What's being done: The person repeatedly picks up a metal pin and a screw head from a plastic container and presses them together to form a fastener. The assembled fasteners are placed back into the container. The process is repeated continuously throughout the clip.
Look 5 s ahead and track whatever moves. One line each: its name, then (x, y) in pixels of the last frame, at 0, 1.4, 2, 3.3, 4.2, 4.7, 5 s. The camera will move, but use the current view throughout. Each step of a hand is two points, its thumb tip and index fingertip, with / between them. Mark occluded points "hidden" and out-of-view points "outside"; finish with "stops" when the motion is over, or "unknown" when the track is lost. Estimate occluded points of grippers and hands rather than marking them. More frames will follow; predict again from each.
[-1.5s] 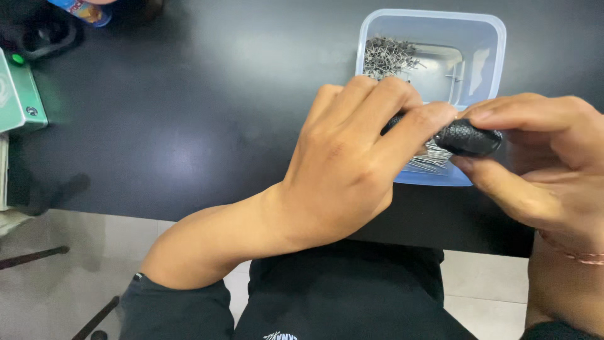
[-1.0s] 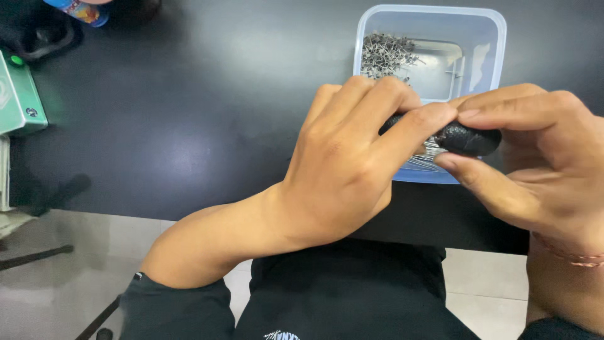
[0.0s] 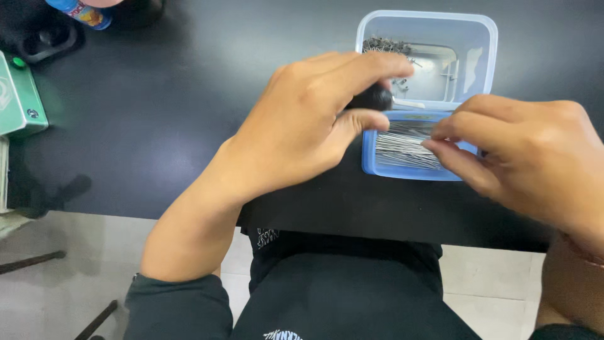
black-handled coiling tool with metal rod: (372, 98) (403, 126) (410, 131) (390, 119) (404, 130) (403, 137) (386, 113)
black oval winding handle with hollow metal end: hidden (439, 126) (451, 129) (449, 131) (470, 135) (483, 142) (496, 132)
left hand: (377, 119)/(401, 74) (387, 122)/(412, 111) (373, 128)/(438, 95) (395, 110)/(429, 109) (420, 150)/(460, 54) (425, 162)/(455, 78) (402, 88)/(443, 68)
right hand: (437, 136)/(449, 141) (440, 143)/(455, 124) (485, 101)/(436, 165) (485, 120)/(451, 107) (441, 157)/(472, 116) (451, 164)/(458, 127) (429, 170)/(465, 113)

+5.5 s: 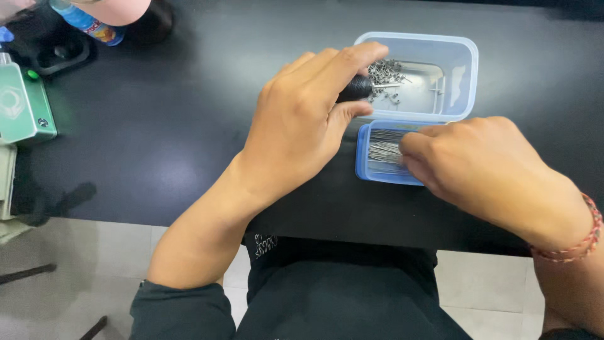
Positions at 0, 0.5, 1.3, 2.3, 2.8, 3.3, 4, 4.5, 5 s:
black-handled coiling tool with metal rod: (356, 89) (364, 114) (394, 158) (396, 136) (404, 140) (412, 144) (384, 135) (388, 136) (390, 130)
black oval winding handle with hollow metal end: hidden hidden hidden (429, 137) (450, 142) (446, 145) (445, 147) (451, 148) (452, 136)
thin metal pin: hidden hidden hidden hidden (424, 176) (415, 167) hidden hidden (422, 135)
left hand: (358, 105)/(378, 59) (374, 136)/(398, 89) (404, 174)/(428, 156) (377, 136)/(405, 122) (393, 128)/(448, 107) (401, 121)/(442, 83) (379, 130)/(429, 125) (387, 132)/(436, 129) (409, 158)/(424, 44)
right hand: (413, 157)/(440, 165) (436, 153)/(442, 154) (429, 141)/(420, 150) (438, 141)/(436, 125) (475, 111)/(444, 183) (471, 123)/(437, 175) (474, 118)/(441, 183) (475, 114)/(438, 178) (424, 150)/(446, 121)

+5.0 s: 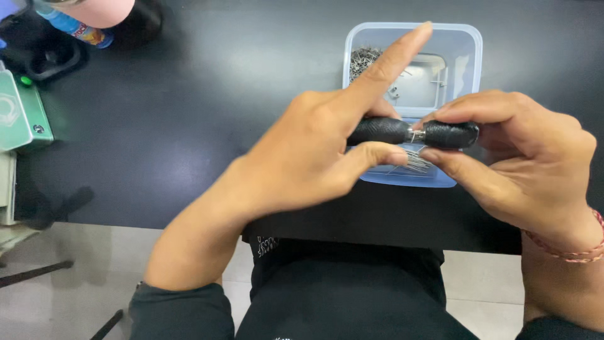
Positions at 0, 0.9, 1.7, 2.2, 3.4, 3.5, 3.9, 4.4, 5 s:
black-handled coiling tool with metal rod: (380, 131) (366, 112) (375, 154) (382, 134) (383, 133) (392, 133) (370, 123) (377, 124) (368, 125)
black oval winding handle with hollow metal end: (449, 134) hidden hidden (492, 128) (432, 134) (438, 130) (439, 129) (445, 132) (441, 135)
thin metal pin: hidden hidden (400, 160) hidden (406, 181) (405, 130) (423, 136) hidden hidden
left hand: (403, 160)/(413, 36) (376, 131)/(394, 70) (391, 173)/(398, 150) (380, 143)/(397, 121) (380, 141)/(398, 114) (379, 135)/(406, 107) (375, 114)/(407, 105) (386, 116)/(416, 112) (370, 119)/(409, 113)
right hand: (420, 150)/(443, 118) (408, 154)/(426, 164) (418, 133)/(406, 148) (438, 114)/(476, 52) (440, 165)/(435, 131) (440, 149)/(434, 111) (461, 170)/(471, 83) (467, 147)/(461, 98) (432, 173)/(456, 118)

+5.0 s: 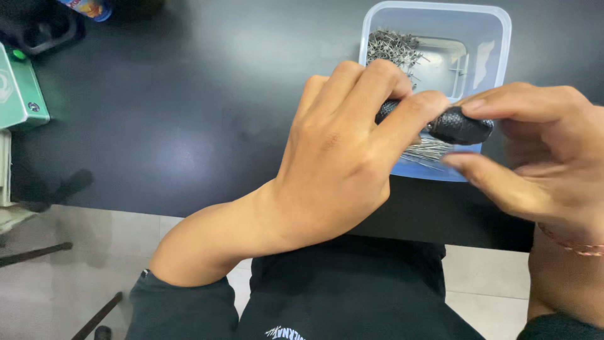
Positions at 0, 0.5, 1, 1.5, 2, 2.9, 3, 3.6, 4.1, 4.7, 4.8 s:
black-handled coiling tool with metal rod: (387, 111) (393, 114) (348, 53) (366, 73) (368, 82) (381, 101) (378, 98) (397, 151) (411, 139) (408, 101) (408, 100)
black oval winding handle with hollow metal end: (461, 126) (466, 128) (521, 98) hidden hidden hidden hidden hidden (527, 110) (473, 104) (462, 101)
left hand: (390, 105)/(432, 100) (399, 110)/(440, 103) (319, 49)/outside (370, 88)/(396, 26) (369, 94)/(396, 42) (392, 118)/(418, 72) (391, 117)/(417, 71) (418, 184)/(425, 152) (430, 161)/(445, 135) (405, 104)/(424, 90) (407, 106)/(425, 86)
right hand: (447, 166)/(478, 108) (440, 171)/(476, 109) (491, 109)/(545, 86) (421, 137)/(449, 146) (427, 134)/(423, 137) (429, 146)/(441, 161) (440, 145)/(454, 156) (484, 134)/(450, 148) (458, 108)/(449, 119) (476, 121)/(486, 96) (467, 129)/(478, 97)

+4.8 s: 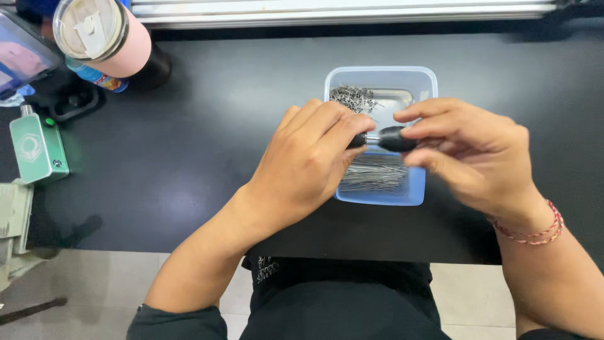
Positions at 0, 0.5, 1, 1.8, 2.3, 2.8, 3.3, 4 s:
black-handled coiling tool with metal rod: (357, 141) (364, 147) (348, 136) (353, 154) (349, 151) (350, 148) (323, 112) (352, 175)
black oval winding handle with hollow metal end: (398, 139) (407, 147) (408, 141) (416, 158) (410, 157) (402, 147) hidden hidden
left hand: (358, 144)/(366, 130) (372, 153)/(373, 130) (372, 137)/(386, 129) (357, 150)/(397, 142) (369, 148)/(393, 143) (365, 168)/(368, 74) (331, 122)/(339, 77) (372, 198)/(377, 171)
right hand: (405, 160)/(409, 135) (409, 166)/(397, 133) (403, 154)/(422, 128) (427, 121)/(424, 198) (423, 124)/(421, 197) (386, 162)/(404, 133) (401, 175)/(399, 187) (400, 149)/(393, 169)

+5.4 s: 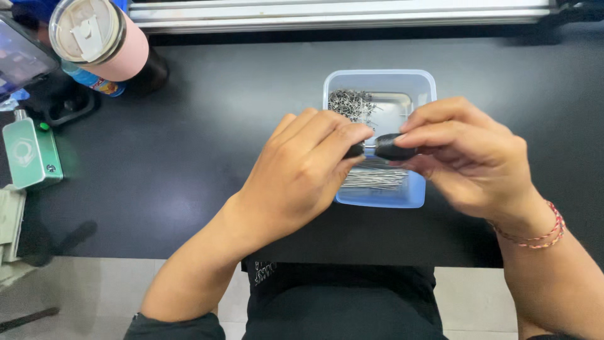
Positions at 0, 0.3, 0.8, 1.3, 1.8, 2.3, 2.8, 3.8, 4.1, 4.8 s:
black-handled coiling tool with metal rod: (354, 149) (359, 154) (354, 158) (358, 158) (351, 155) (352, 157) (361, 150) (333, 129) (343, 177) (354, 168)
black oval winding handle with hollow metal end: (395, 146) (388, 150) (410, 159) (416, 161) (411, 160) (413, 163) (412, 152) (433, 170) (440, 176) (443, 159)
thin metal pin: hidden hidden (391, 191) (391, 187) (389, 175) (387, 163) (385, 152) hidden hidden hidden
left hand: (355, 152)/(363, 137) (361, 157)/(368, 138) (362, 150)/(391, 142) (347, 153)/(400, 143) (347, 153)/(392, 144) (347, 155)/(397, 148) (372, 169)/(383, 93) (348, 142)/(357, 103) (358, 194)/(374, 173) (367, 177)/(382, 161)
right hand: (404, 160)/(403, 143) (413, 151)/(388, 157) (423, 124)/(419, 210) (420, 124)/(444, 205) (418, 124)/(424, 203) (423, 126)/(422, 201) (393, 166)/(411, 136) (380, 177)/(407, 191) (399, 167)/(400, 170) (393, 148)/(408, 120)

